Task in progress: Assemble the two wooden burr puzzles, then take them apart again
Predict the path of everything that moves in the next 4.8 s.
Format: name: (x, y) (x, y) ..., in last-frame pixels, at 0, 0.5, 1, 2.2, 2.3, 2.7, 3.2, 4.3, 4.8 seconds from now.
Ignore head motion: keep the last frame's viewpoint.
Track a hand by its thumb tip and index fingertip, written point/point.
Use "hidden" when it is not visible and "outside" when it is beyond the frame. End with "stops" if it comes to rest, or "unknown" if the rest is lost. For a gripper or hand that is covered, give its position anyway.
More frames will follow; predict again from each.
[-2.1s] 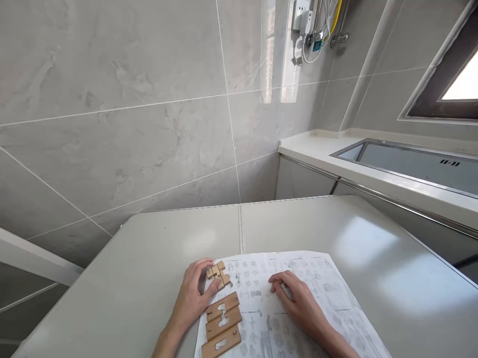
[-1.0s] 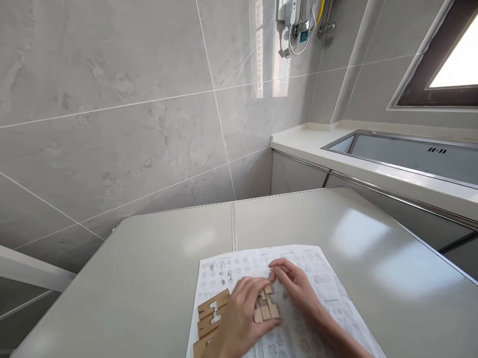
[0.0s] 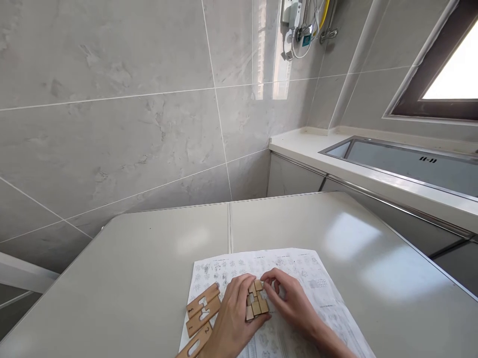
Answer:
small notched wooden block: (249, 306) (247, 301) (242, 289) (251, 294) (250, 293) (248, 280) (251, 283) stops
small notched wooden block: (261, 296) (262, 295) (267, 274) (259, 293) (259, 291) (269, 273) (278, 275) (269, 270) (265, 279)
left hand: (266, 316)/(259, 278) (256, 324)/(249, 288) (255, 307)/(241, 271) (246, 292)/(256, 280) (245, 287)/(256, 280) (245, 284)/(251, 270) (250, 290)/(255, 273) (247, 288)/(247, 264) (255, 297)/(250, 267)
right hand: (266, 283)/(262, 286) (266, 312)/(261, 298) (268, 284)/(264, 274) (263, 304)/(257, 301) (265, 298)/(257, 296) (272, 277)/(271, 265) (277, 267)/(271, 262) (273, 274)/(265, 277) (277, 272)/(263, 274)

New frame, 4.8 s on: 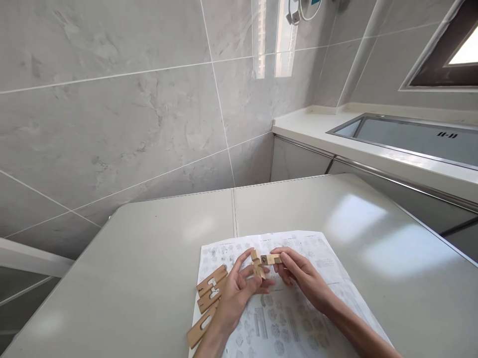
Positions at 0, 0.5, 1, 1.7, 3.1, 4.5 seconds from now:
small notched wooden block: (257, 264) (262, 272) (264, 272) (260, 270) (251, 262) (263, 271)
small notched wooden block: (270, 260) (264, 269) (263, 267) (259, 263) (250, 258) (258, 264)
small notched wooden block: hidden hidden hidden hidden (272, 249) (272, 266)
left hand: (260, 277)/(254, 249) (270, 287)/(260, 256) (273, 288)/(260, 256) (269, 282)/(255, 255) (258, 269)/(245, 249) (274, 281)/(255, 255)
right hand: (282, 253)/(268, 256) (271, 272)/(264, 265) (273, 266)/(270, 265) (275, 256)/(270, 259) (281, 251)/(276, 256) (272, 269)/(270, 265)

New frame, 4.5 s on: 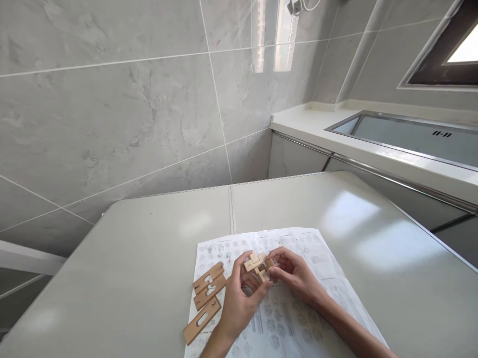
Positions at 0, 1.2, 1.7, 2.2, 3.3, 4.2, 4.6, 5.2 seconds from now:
small notched wooden block: (260, 268) (262, 273) (261, 271) (262, 274) (308, 227) stops
small notched wooden block: (255, 262) (257, 268) (255, 264) (259, 271) (307, 225) stops
small notched wooden block: (269, 265) (265, 271) (261, 268) (262, 275) (311, 227) stops
left hand: (271, 279)/(252, 253) (274, 285)/(260, 255) (271, 282)/(258, 255) (267, 289)/(262, 259) (271, 283)/(268, 265) (272, 283)/(269, 267) (272, 285)/(272, 271) (273, 290)/(276, 282)
right hand: (269, 267)/(267, 263) (270, 272)/(266, 269) (272, 261)/(265, 260) (269, 265)/(276, 288) (307, 229)/(305, 231) (286, 240)/(283, 244) (284, 241)/(283, 247) (274, 250)/(274, 257)

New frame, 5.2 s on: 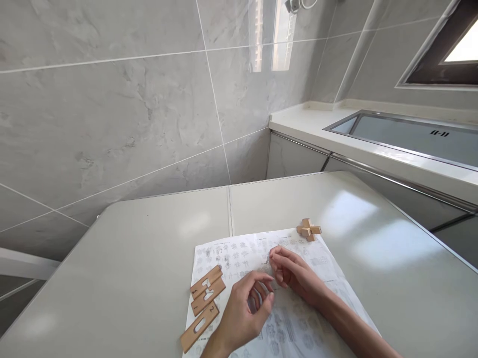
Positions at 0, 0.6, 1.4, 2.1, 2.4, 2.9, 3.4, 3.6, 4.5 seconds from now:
flat wooden plate with notched slot: (206, 280) (206, 280) (229, 277) (255, 255) (255, 253) (254, 253) (253, 252) (252, 250) (262, 263)
flat wooden plate with notched slot: (208, 296) (208, 296) (231, 291) (258, 267) (256, 266) (256, 266) (256, 266) (256, 266) hidden
flat wooden plate with oval slot: (199, 325) (199, 325) (225, 317) (254, 284) (252, 287) (252, 287) (257, 295) (257, 293) (278, 255)
left hand: (272, 295)/(275, 286) (211, 320)/(206, 283) (228, 310)/(223, 278) (260, 278)/(249, 251) (245, 255)/(245, 246) (246, 256)/(240, 260) (244, 256)/(243, 262) (243, 255)/(241, 262) (254, 264)/(250, 275)
right hand: (273, 253)/(273, 261) (259, 283)/(261, 291) (260, 286)/(261, 293) (264, 274)/(262, 277) (269, 263)/(267, 266) (259, 288)/(253, 278) (258, 304)/(261, 289) (259, 297)/(267, 295) (282, 247)/(282, 268)

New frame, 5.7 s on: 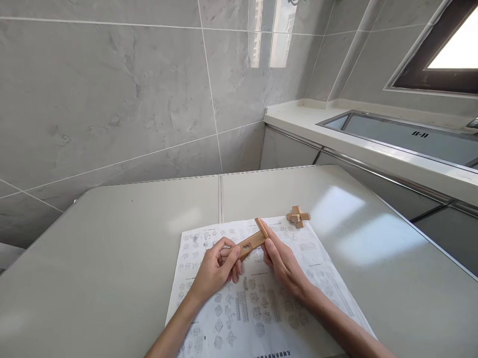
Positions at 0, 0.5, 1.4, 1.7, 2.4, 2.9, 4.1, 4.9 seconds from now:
flat wooden plate with notched slot: (249, 245) (248, 248) (248, 248) (246, 249) (247, 248) (248, 248) (249, 250) (240, 234)
flat wooden plate with oval slot: (264, 233) (261, 235) (260, 237) (259, 236) (258, 238) (258, 237) (255, 244) (243, 232)
left hand: (242, 247)/(238, 257) (244, 248)/(236, 260) (242, 249)/(236, 262) (241, 249)/(236, 262) (243, 249)/(238, 261) (244, 250)/(239, 261) (247, 254)/(242, 263) (232, 240)/(229, 252)
right hand: (267, 238)/(254, 225) (262, 244)/(251, 229) (260, 247)/(252, 228) (260, 247)/(250, 229) (260, 250)/(250, 226) (260, 250)/(250, 227) (258, 254)/(247, 233) (259, 252)/(255, 228)

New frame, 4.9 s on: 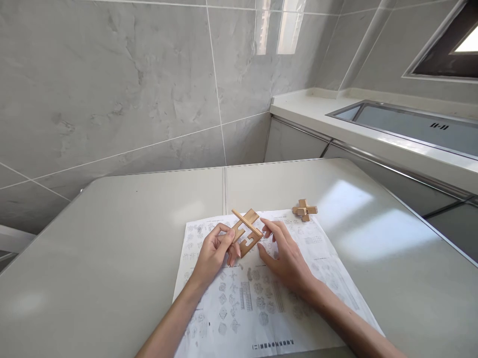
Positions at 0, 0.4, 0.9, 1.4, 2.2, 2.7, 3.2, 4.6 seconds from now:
flat wooden plate with notched slot: (243, 225) (237, 221) (232, 219) (237, 224) (244, 229) (246, 230) (245, 231) (252, 244)
flat wooden plate with notched slot: (250, 242) (249, 247) (251, 245) (263, 225) (263, 229) (258, 233) (261, 234) (248, 239)
flat wooden plate with oval slot: (247, 223) (241, 218) (234, 215) (239, 220) (244, 224) (245, 225) (244, 225) (257, 242)
left hand: (236, 230)/(233, 242) (232, 227)/(237, 233) (230, 227)/(235, 234) (236, 233)/(241, 237) (241, 237)/(248, 240) (243, 239)/(250, 242) (242, 240)/(252, 242) (250, 253)/(263, 255)
right hand: (263, 243)/(259, 220) (256, 249)/(248, 236) (258, 243)/(254, 248) (270, 228)/(261, 222) (269, 235)/(260, 225) (266, 238)/(256, 230) (267, 236)/(256, 229) (259, 241)/(256, 244)

